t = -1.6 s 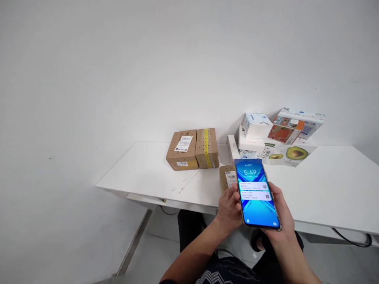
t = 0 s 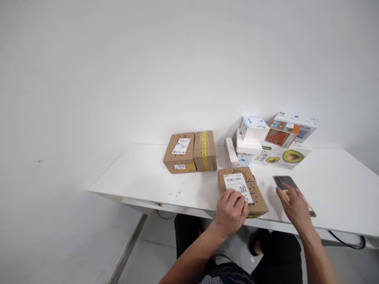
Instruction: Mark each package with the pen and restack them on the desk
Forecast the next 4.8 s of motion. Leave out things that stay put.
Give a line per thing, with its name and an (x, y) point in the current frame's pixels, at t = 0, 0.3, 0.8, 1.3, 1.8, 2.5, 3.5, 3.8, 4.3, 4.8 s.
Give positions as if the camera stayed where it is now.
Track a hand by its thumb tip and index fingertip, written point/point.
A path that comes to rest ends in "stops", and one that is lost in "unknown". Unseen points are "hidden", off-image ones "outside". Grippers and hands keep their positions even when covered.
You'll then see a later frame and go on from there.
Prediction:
small square cardboard box with white label: (242, 192) (242, 195) (242, 194) (241, 197) (230, 200) (213, 156) (216, 149) stops
dotted cardboard box with yellow tape stripe: (205, 151) (205, 151) (205, 151) (207, 147) (193, 138) (156, 191) (228, 194) stops
left hand: (245, 203)/(247, 200) (224, 202)/(218, 189) (223, 200)/(221, 188) (220, 155)/(204, 149) (203, 161)/(191, 145) (158, 216)/(141, 205) (191, 184)/(194, 181) (199, 215)/(197, 201) (199, 200)/(201, 192) (203, 203)/(196, 188)
right hand: (277, 189)/(280, 185) (265, 199)/(257, 193) (250, 221)/(250, 197) (251, 221)/(248, 203) (244, 221)/(239, 204) (216, 163)/(216, 154) (257, 214)/(253, 202) (249, 219)/(249, 208) (258, 208)/(255, 198) (254, 211)/(252, 201)

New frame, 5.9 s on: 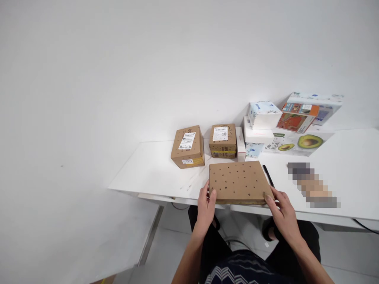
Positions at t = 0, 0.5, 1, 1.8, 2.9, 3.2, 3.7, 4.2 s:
black pen: (269, 177) (271, 179) (316, 173) (256, 167) (264, 164) (257, 168) (313, 171) hidden
left hand: (213, 190)/(210, 180) (215, 189)/(209, 179) (222, 190)/(227, 190) (238, 177)/(237, 174) stops
right hand: (267, 196)/(265, 187) (271, 181)/(274, 182) (295, 169)/(300, 174) (242, 164)/(244, 169) (248, 158)/(248, 163) (243, 165)/(240, 164) (294, 162)/(287, 169) (270, 183)/(274, 190)

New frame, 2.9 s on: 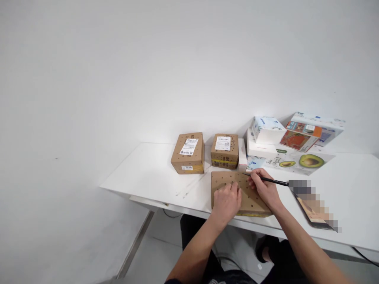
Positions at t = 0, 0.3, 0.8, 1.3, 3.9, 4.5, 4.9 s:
smartphone: (313, 205) (313, 205) (313, 205) (313, 205) (247, 205) (254, 205) (270, 202)
black pen: (267, 180) (260, 183) (317, 192) hidden (275, 210) stops
right hand: (251, 172)/(251, 176) (245, 178)/(243, 176) (297, 180)/(289, 187) (271, 199)/(274, 207) (251, 193)/(232, 187) (258, 193)/(239, 186) (276, 192)/(253, 184)

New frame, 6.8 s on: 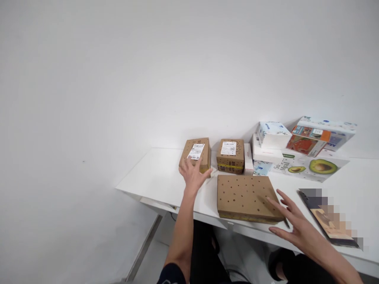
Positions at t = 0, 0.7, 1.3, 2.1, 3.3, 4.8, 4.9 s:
dotted cardboard box with yellow tape stripe: (248, 198) (224, 201) (201, 173) (205, 157) stops
large cardboard box with BOPP print and label: (195, 156) (179, 159) (158, 171) (160, 194) (242, 206) (246, 186) (245, 181)
left hand: (211, 169)/(202, 160) (188, 167)/(182, 160) (168, 178)/(162, 172) (163, 221)/(158, 205) (201, 202)/(200, 193) (214, 187)/(212, 178) (215, 183)/(213, 174)
right hand: (272, 224)/(268, 199) (244, 234)/(235, 214) (201, 189)/(197, 182) (183, 175)/(184, 167) (289, 230)/(282, 221) (274, 199)/(273, 187) (273, 193)/(272, 183)

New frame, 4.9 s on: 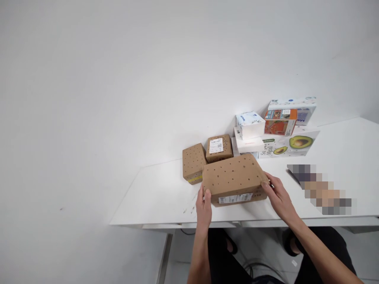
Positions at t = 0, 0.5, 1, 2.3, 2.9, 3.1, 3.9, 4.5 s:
large cardboard box with BOPP print and label: (234, 181) (237, 183) (246, 203) (241, 200) (242, 197) stops
black pen: hidden hidden hidden (280, 173) (266, 178) (263, 174) (263, 174) (278, 184)
left hand: (208, 189)/(205, 180) (210, 202)/(205, 189) (220, 235)/(213, 223) (258, 211)/(261, 202) (272, 215)/(259, 192) stops
right hand: (264, 183)/(261, 172) (272, 196)/(269, 182) (283, 234)/(284, 219) (272, 171)/(272, 171) (250, 177)/(248, 175) (249, 177)/(249, 179) (248, 176)/(249, 179) (279, 191)/(281, 193)

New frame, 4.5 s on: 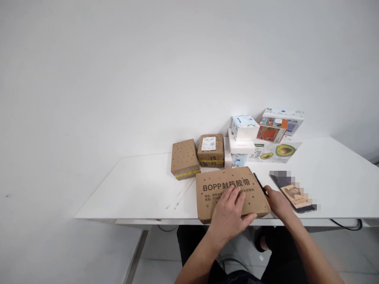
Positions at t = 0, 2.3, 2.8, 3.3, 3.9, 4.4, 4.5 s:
smartphone: (293, 192) (241, 211) (243, 210) (258, 207) (302, 189) stops
right hand: (261, 192)/(263, 194) (247, 197)/(231, 200) (249, 195)/(234, 197) (265, 192)/(251, 193) (293, 188)/(299, 182) (289, 188)/(296, 184) (291, 188)/(294, 185)

